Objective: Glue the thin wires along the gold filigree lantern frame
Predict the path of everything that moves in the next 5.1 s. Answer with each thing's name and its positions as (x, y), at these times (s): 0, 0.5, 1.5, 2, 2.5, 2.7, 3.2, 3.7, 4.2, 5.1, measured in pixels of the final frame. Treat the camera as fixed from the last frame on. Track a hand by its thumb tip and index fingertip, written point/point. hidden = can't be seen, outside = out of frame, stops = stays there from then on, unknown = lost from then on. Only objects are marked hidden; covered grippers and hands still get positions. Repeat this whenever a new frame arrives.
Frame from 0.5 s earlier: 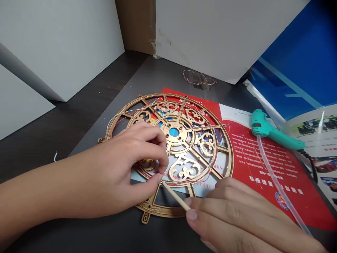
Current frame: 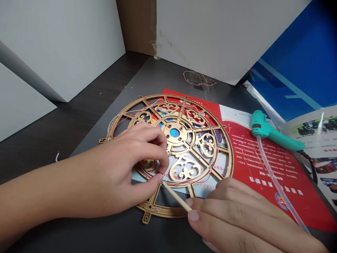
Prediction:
thin wooden stick: (204, 223) (202, 223) (200, 225) (198, 226) (210, 219) (205, 220) (224, 217) (206, 206) (189, 195) (196, 207)
left hand: (159, 166)/(160, 181) (160, 168)/(160, 182) (159, 167)/(159, 181) (158, 164)/(158, 181) (155, 156)/(161, 175) (152, 153)/(162, 172) (150, 155)/(161, 165) (141, 133)/(153, 139) (141, 136)/(157, 140) (139, 134)/(156, 140)

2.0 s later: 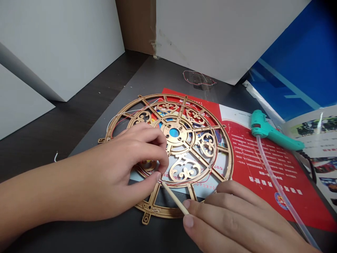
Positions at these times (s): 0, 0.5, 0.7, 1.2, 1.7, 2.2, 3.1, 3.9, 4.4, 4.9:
thin wooden stick: (197, 227) (209, 220) (204, 221) (223, 217) (206, 207) (189, 196) (196, 208) (196, 212) (185, 210) (204, 208)
left hand: (158, 165)/(158, 181) (154, 156)/(160, 175) (151, 153)/(161, 172) (149, 156)/(161, 166) (141, 133)/(153, 139) (140, 136)/(156, 140) stops
right hand: (179, 216)/(179, 227) (200, 233)/(183, 213) (203, 234)/(176, 217) (212, 228)/(191, 208) unknown

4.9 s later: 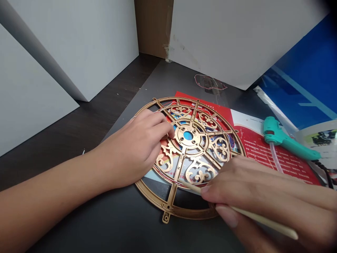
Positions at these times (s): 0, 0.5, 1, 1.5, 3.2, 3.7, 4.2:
thin wooden stick: (232, 207) (216, 220) (212, 216) (215, 220) (220, 218) (203, 217) (224, 215)
right hand: (210, 203)/(202, 212) (202, 208)/(191, 212) (198, 213)/(191, 204) (200, 208)/(191, 212) (203, 202)/(195, 218) (194, 227)/(185, 213) (210, 211)/(191, 209)

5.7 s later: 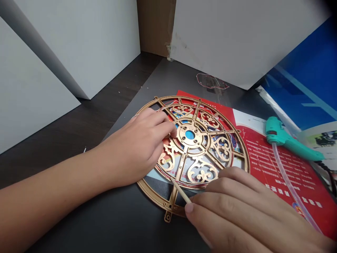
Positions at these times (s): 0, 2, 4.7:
thin wooden stick: (205, 226) (253, 224) (316, 167)
left hand: (159, 135)/(172, 140) (161, 135)/(172, 140) (170, 144)/(179, 130)
right hand: (163, 215)/(161, 193) (184, 223)/(186, 196) (293, 166)/(300, 169)

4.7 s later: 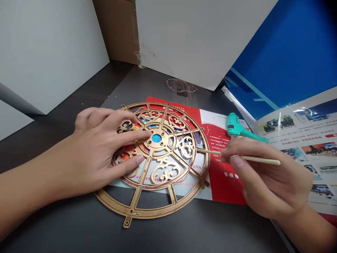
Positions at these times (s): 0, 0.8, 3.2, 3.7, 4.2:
thin wooden stick: (238, 156) (211, 189) (220, 131) (222, 133) (204, 184)
left hand: (137, 152)/(149, 137) (147, 173)/(160, 159) unknown
right hand: (230, 157)/(223, 160) (201, 196)/(194, 205) (223, 130)/(205, 124) (215, 133)/(203, 134) (190, 188)/(186, 191)

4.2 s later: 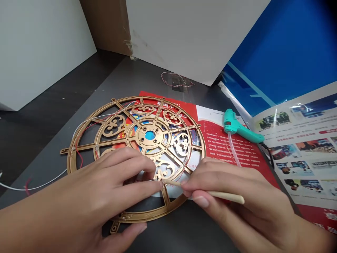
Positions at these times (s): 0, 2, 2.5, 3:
thin wooden stick: (201, 190) (211, 210) (199, 213) hidden
right hand: (185, 195)/(181, 199) (174, 200)/(177, 205) (185, 222)/(177, 211) unknown

